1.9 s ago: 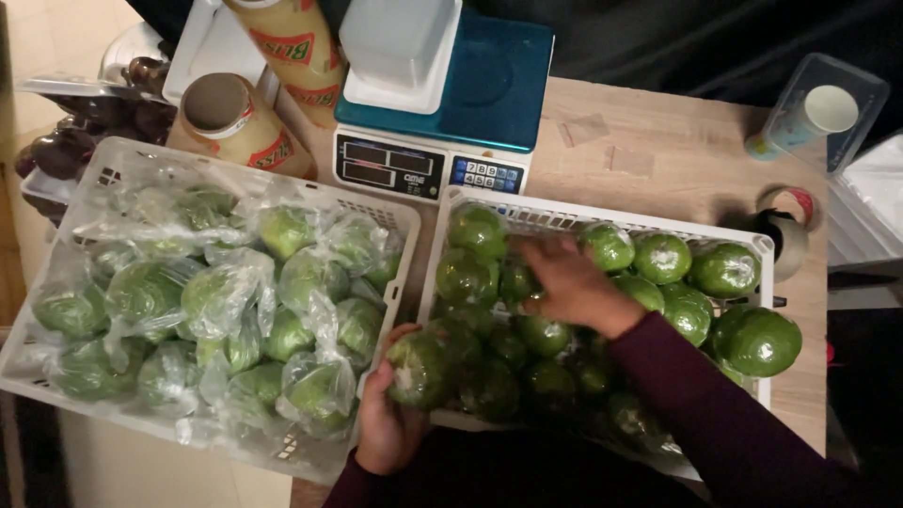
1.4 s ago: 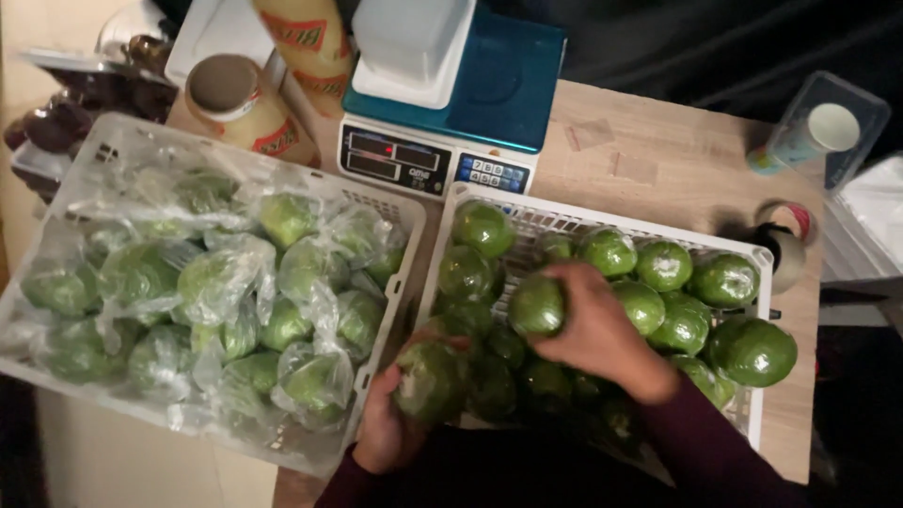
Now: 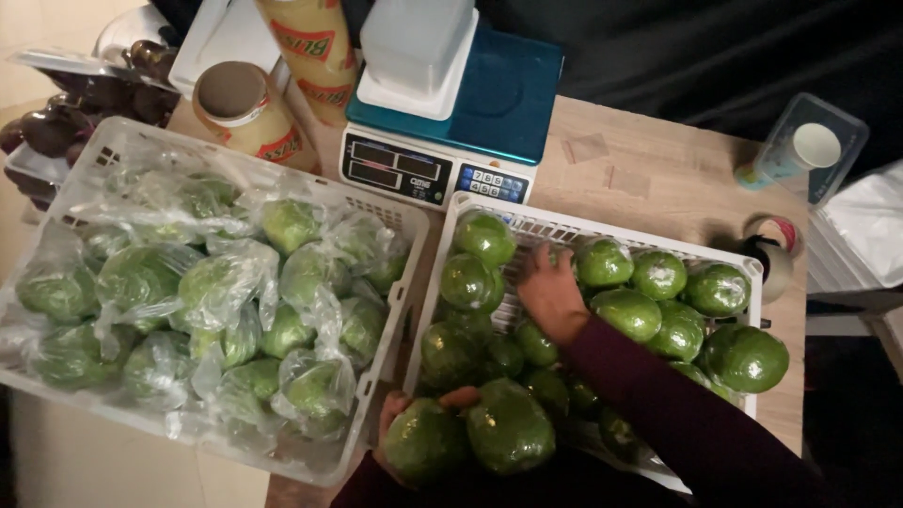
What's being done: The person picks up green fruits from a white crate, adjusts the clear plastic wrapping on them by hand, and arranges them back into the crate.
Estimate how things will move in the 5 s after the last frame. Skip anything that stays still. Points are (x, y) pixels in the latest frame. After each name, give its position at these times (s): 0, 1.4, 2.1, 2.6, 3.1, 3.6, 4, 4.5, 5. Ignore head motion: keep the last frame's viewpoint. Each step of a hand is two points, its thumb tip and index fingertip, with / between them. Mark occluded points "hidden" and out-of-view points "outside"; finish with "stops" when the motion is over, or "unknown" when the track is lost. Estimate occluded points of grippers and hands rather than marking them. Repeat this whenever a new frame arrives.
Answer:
plastic-wrapped green fruit: (423, 443) (427, 440) (432, 436) (442, 402) (459, 397) (520, 340) (515, 323) (509, 306) (509, 306)
plastic-wrapped green fruit: (509, 426) (507, 428) (510, 425) (507, 368) (557, 295) (532, 249) stops
small wrapped green fruit: (550, 260) (533, 285) (541, 273) (535, 286) stops
left hand: (401, 398)/(441, 403) (404, 398)/(456, 396) (415, 388)/(457, 388) (423, 363)/(478, 341) (431, 364)/(485, 342) (522, 364)/(529, 313) (506, 325)/(534, 315) (504, 398)/(514, 364) (495, 413)/(486, 376)
right hand: (533, 290)/(533, 273) (552, 336)/(546, 346) (524, 333)/(539, 284) (523, 303)/(540, 281) (553, 323)/(553, 270) (550, 280)/(542, 241) (711, 381)/(712, 367) (833, 407)/(838, 398) (841, 414)/(837, 403)

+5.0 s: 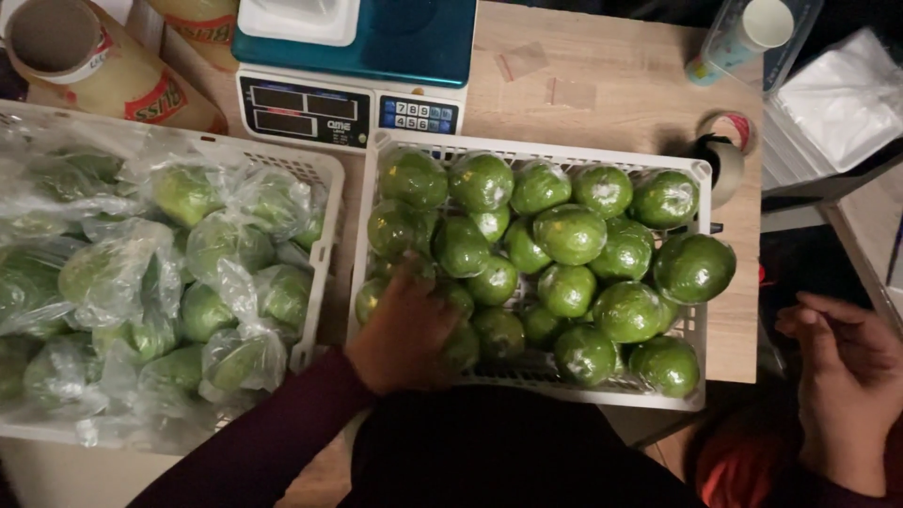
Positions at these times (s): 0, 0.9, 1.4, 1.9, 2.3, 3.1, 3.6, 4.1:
plastic-wrapped green fruit: (449, 313) (382, 273) (326, 272) (388, 295) (415, 306) (418, 326) (414, 326) (398, 335)
plastic-wrapped green fruit: (629, 312) (632, 299) (640, 302) (653, 329) (655, 328) (741, 295) (713, 299) (534, 330)
left hand: (459, 360)/(446, 324) (341, 264)/(408, 231) (266, 258)/(341, 229) (361, 287)/(401, 250) (416, 307)/(423, 267) (444, 362)/(435, 295) (433, 351)/(424, 291) (547, 376)/(532, 295)
right hand: (808, 308)/(804, 297) (592, 316)/(640, 275) (607, 320)/(676, 283) (609, 354)/(705, 338) (614, 350)/(689, 334) (726, 332)/(799, 282) (765, 298)/(709, 266) (595, 334)/(572, 308)

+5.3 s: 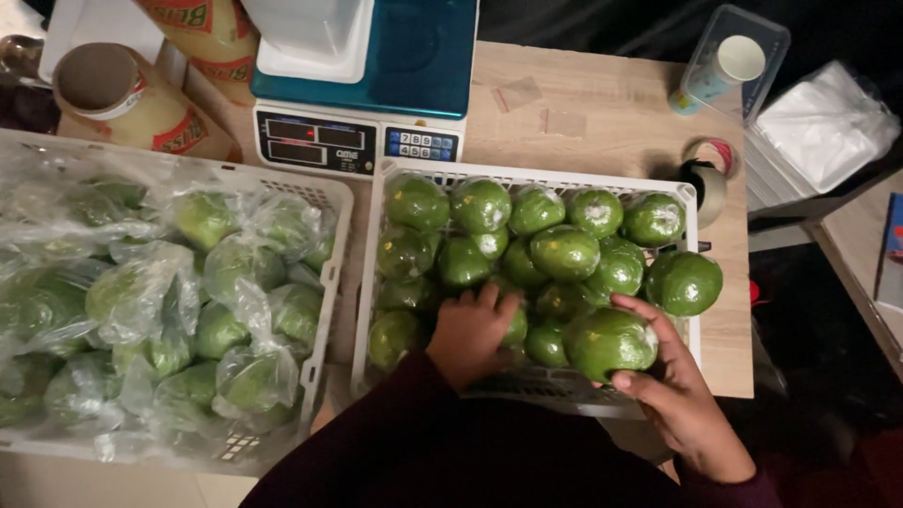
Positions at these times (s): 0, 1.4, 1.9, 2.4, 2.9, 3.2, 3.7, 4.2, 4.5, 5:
plastic-wrapped green fruit: (504, 319) (472, 320) stops
plastic-wrapped green fruit: (611, 344) (551, 360) (478, 375) (466, 379) (468, 380) (469, 378) (466, 360) (536, 327) (526, 326) (510, 333)
left hand: (535, 366)/(515, 297) (541, 345)/(558, 337) (445, 354)/(487, 351) (433, 362)/(464, 363) (436, 360)/(459, 361) (437, 355)/(463, 358) (433, 345)/(477, 334) (521, 311)/(535, 300) (518, 317)/(524, 284) (486, 304)/(507, 293)
right hand: (610, 376)/(614, 302) (542, 400)/(561, 318) (713, 231)/(690, 249) (701, 237)/(703, 249) (715, 268)/(706, 263) (704, 268)/(695, 267) (702, 303)/(698, 295) (710, 298)/(709, 287) (607, 346)/(626, 270) (537, 355)/(530, 306)

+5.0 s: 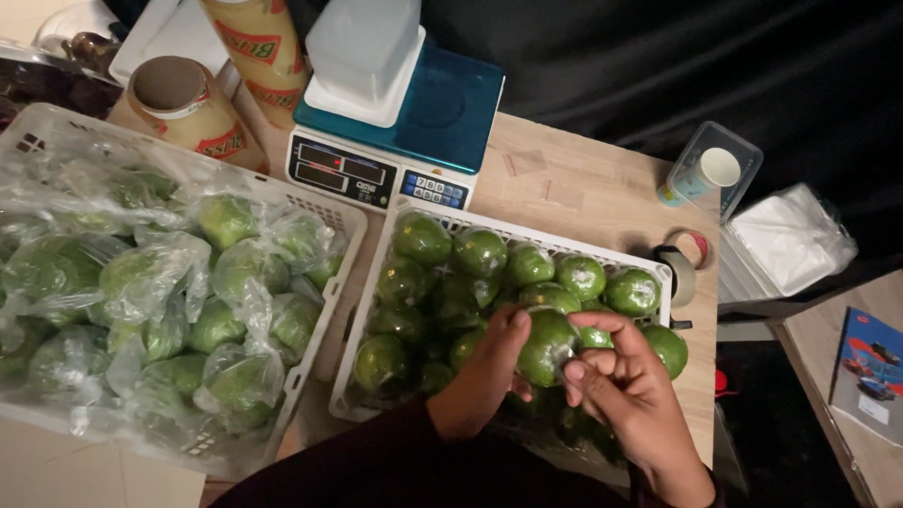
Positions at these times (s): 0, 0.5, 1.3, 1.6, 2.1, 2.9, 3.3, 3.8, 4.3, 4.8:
plastic-wrapped green fruit: (545, 346) (538, 339) (538, 340) (548, 354) (545, 377) (497, 397) (495, 397) (498, 397) (497, 395) (491, 391)
left hand: (527, 315)/(539, 315) (551, 357)/(529, 308) (535, 355)/(522, 298) (570, 410)/(537, 309) (534, 358)/(546, 333) (479, 379)/(514, 380) (483, 379)/(510, 378) (486, 378)/(512, 378) (485, 379)/(512, 381) (476, 378)/(494, 369)
right hand: (570, 366)/(567, 322) (565, 365)/(565, 327) (568, 373)/(592, 334) (606, 359)/(566, 326) (530, 428)/(572, 344) (692, 315)/(685, 329) (692, 320)/(688, 330) (689, 355)/(687, 342) (668, 363)/(666, 352) (652, 384)/(660, 376)

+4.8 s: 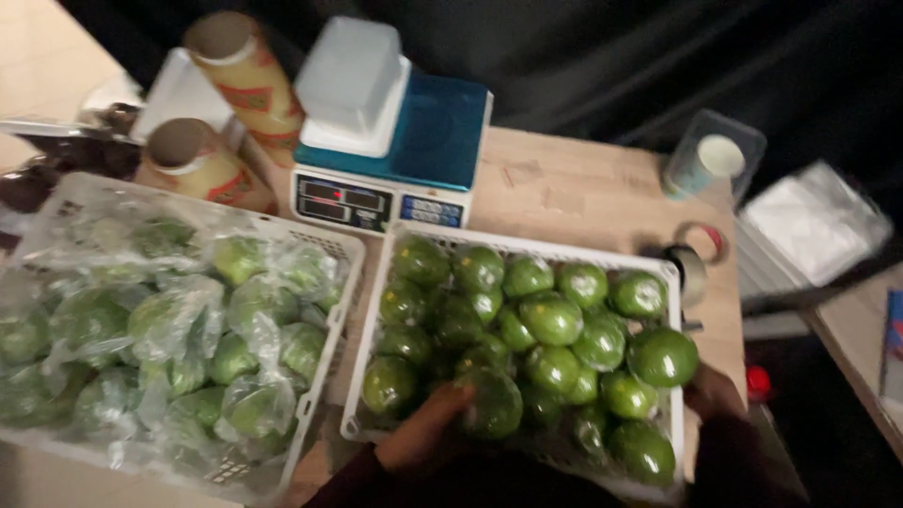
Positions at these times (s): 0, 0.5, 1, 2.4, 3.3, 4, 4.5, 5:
plastic-wrapped green fruit: (490, 402) (513, 363) (498, 355) (494, 359) (475, 384) (475, 283) (482, 277) (475, 287)
plastic-wrapped green fruit: (552, 368) (552, 368) (552, 368) (552, 368) (552, 368) (552, 368) (552, 368) (567, 356)
left hand: (472, 390)/(493, 379) (500, 361)/(499, 320) (484, 338)/(491, 312) (478, 360)/(482, 316) (456, 388)/(451, 358) (490, 321)/(480, 251) (492, 309)/(476, 245) (511, 316)/(478, 247)
right hand: (675, 383)/(684, 373) (718, 334)/(744, 294) (538, 372)/(545, 335) (515, 388)/(528, 351) (496, 428)/(514, 360) (706, 361)/(726, 350) (612, 383)/(620, 367) (549, 387)/(586, 342)

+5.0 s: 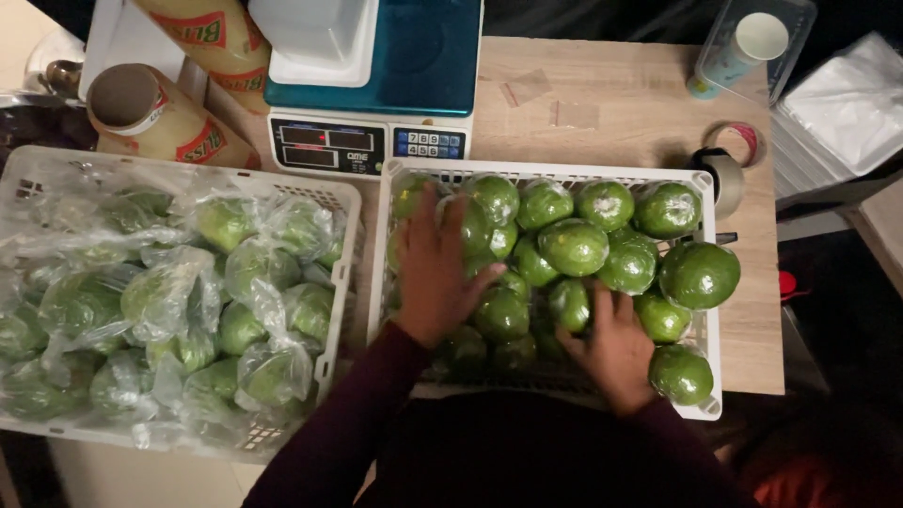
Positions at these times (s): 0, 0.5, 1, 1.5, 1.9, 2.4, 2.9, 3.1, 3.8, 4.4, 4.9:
plastic-wrapped green fruit: (571, 305) (558, 333) (546, 339) (484, 314) (476, 315) (460, 312) (446, 309) stops
plastic-wrapped green fruit: (553, 340) (553, 340) (553, 340) (553, 340) (559, 335) (586, 340) (524, 348) (504, 332) (531, 339) (520, 339) (568, 349)
left hand: (508, 266)/(463, 194) (570, 348)/(555, 294) (552, 349)/(544, 304) (495, 339)/(469, 262) (491, 349)/(490, 288) (515, 343)/(498, 289) (505, 328)/(547, 332) (472, 299)/(547, 327) (522, 345)/(541, 307) (541, 373)/(527, 304) (574, 348)/(574, 324)
right hand: (555, 333)/(592, 283) (548, 371)/(582, 305) (551, 369)/(565, 308) (591, 344)/(589, 313) (561, 341)/(547, 321) (565, 374)/(611, 308) (668, 347)/(698, 303) (721, 320)/(756, 298) (782, 331)/(793, 331) (656, 404)/(667, 351) (657, 397)/(688, 354)

